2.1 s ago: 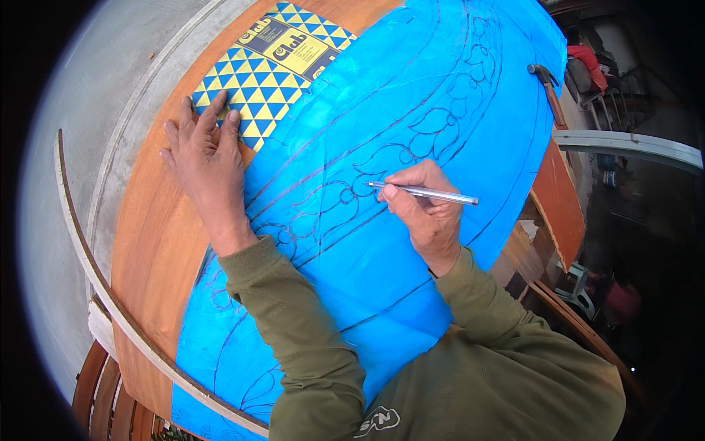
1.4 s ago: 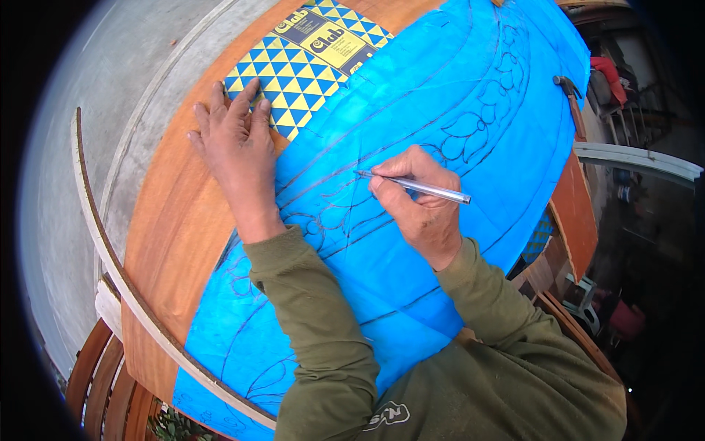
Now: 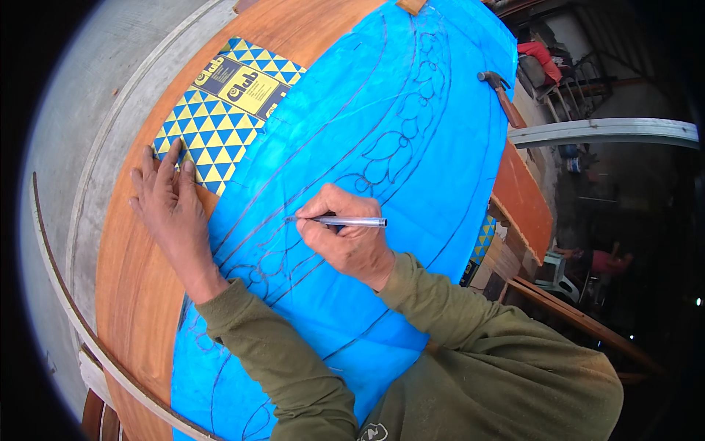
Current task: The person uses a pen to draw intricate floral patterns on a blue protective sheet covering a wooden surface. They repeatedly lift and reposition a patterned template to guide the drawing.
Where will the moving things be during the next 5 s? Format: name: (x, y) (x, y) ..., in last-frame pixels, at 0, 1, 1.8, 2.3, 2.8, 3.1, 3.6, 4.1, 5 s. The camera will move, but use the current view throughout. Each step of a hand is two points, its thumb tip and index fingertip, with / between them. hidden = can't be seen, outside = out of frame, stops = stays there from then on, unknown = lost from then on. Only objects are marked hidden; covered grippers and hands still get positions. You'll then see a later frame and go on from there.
clear ballpoint pen: (337, 220) (334, 211) (333, 220) (338, 221) (364, 209) (344, 219) (338, 219) (351, 214) (357, 199)
right hand: (302, 221)/(311, 223) (297, 214)/(302, 212) (299, 218)/(303, 217) (304, 215)/(310, 216) (326, 203)/(330, 203) (314, 214)/(318, 212) (309, 214)/(316, 212) (320, 206)/(326, 206) (327, 198)/(332, 198)

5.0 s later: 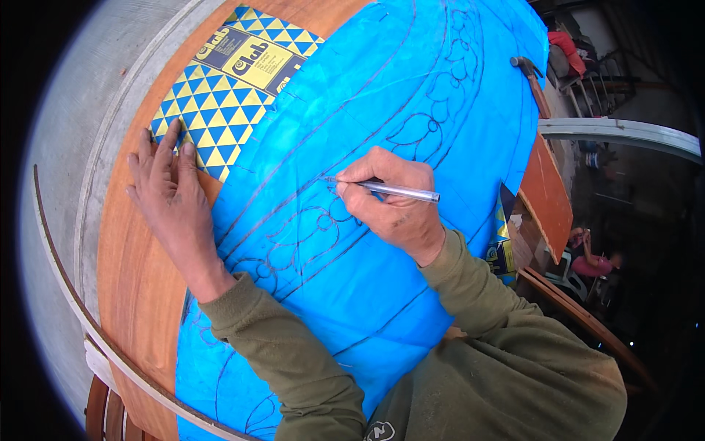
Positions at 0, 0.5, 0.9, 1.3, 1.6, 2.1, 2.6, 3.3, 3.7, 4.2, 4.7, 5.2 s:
clear ballpoint pen: (380, 187) (400, 182) (420, 160) (423, 150) (416, 156) (435, 142) (400, 167) (316, 197) (331, 187) (336, 183) (316, 200) (339, 170)
right hand: (346, 184)/(351, 185) (363, 166)/(369, 169) (389, 146)/(392, 149) (389, 145)/(391, 148) (384, 148)/(388, 153) (405, 129)/(408, 133) (359, 162)/(361, 163) (281, 199)/(286, 199) (292, 185)/(299, 186) (299, 179)/(305, 181) (282, 198)/(284, 194) (301, 174)/(304, 171)

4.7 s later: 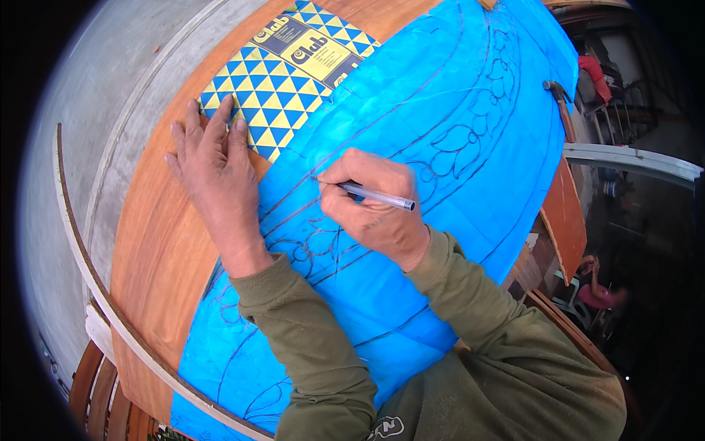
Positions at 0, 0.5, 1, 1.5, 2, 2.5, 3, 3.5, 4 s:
clear ballpoint pen: (362, 192) (387, 167) (397, 165) (420, 143) (422, 141) (452, 118) (429, 127) (450, 117) (450, 115)
right hand: (329, 186)/(333, 182) (351, 166)/(354, 164) (367, 150)/(373, 155) (386, 138)/(390, 139) (388, 135)/(393, 136) (418, 113)/(421, 116) (400, 126)/(402, 128) (418, 107)/(421, 110) (420, 105)/(421, 111)

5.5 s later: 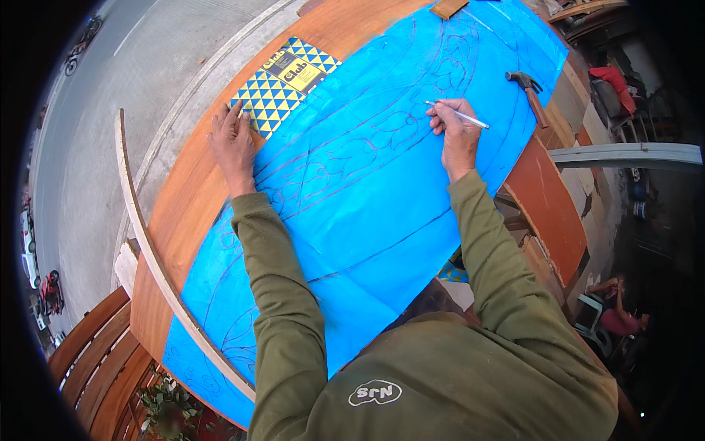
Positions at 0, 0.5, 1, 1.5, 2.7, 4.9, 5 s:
clear ballpoint pen: (456, 114) (436, 107) (432, 103) (438, 104) (342, 139) (347, 126) (346, 126)
left hand: (247, 113)/(240, 102) (280, 178)/(266, 161) (317, 192)/(293, 178) (321, 193)/(295, 178) (326, 198)/(299, 181) unknown
right hand: (439, 103)/(438, 105) (420, 99)/(418, 100) (414, 98)/(416, 97) (418, 98)/(419, 97) (334, 159)/(335, 159) (332, 146)/(341, 144) (332, 146)/(343, 144)

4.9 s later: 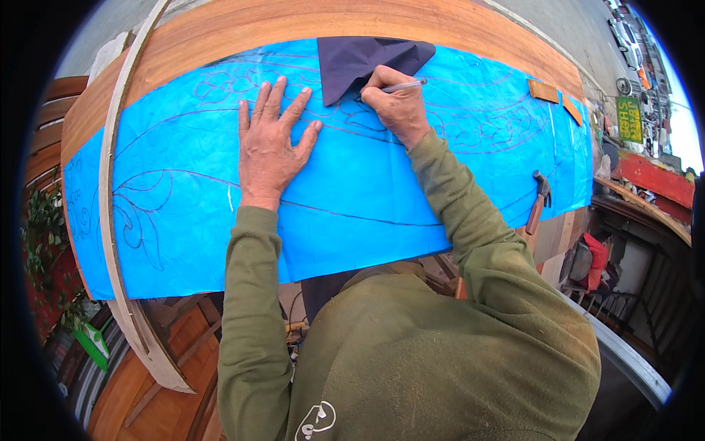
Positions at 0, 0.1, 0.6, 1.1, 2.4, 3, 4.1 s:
clear ballpoint pen: (391, 89) (391, 89) (396, 76) (396, 70) (368, 79) (366, 76) (380, 71)
right hand: (364, 93)/(373, 98) (364, 93)/(374, 99) (372, 78)/(375, 84) (371, 70)/(371, 70) (345, 85)/(353, 88) (344, 81)/(345, 83) (356, 75)/(358, 81)

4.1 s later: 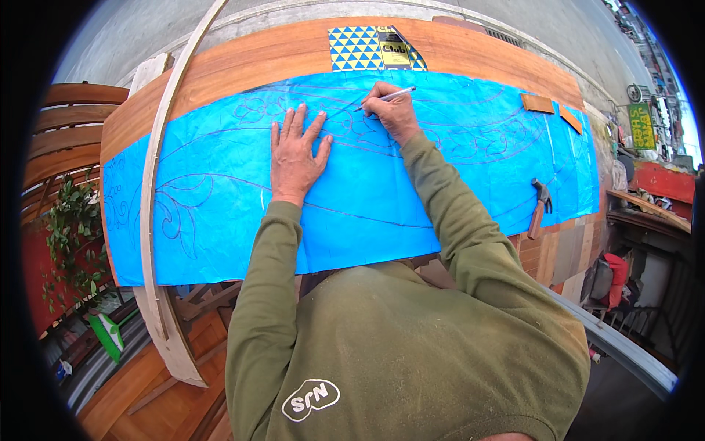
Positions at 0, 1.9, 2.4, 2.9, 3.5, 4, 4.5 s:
clear ballpoint pen: (384, 98) (375, 111) (371, 109) (371, 109) (375, 109) (370, 111) (376, 108)
right hand: (365, 102)/(367, 107) (358, 121)/(359, 124) (354, 119)/(353, 118) (354, 117)/(354, 117) (357, 118)/(361, 120) (354, 120)/(353, 120) (358, 114)/(361, 116)

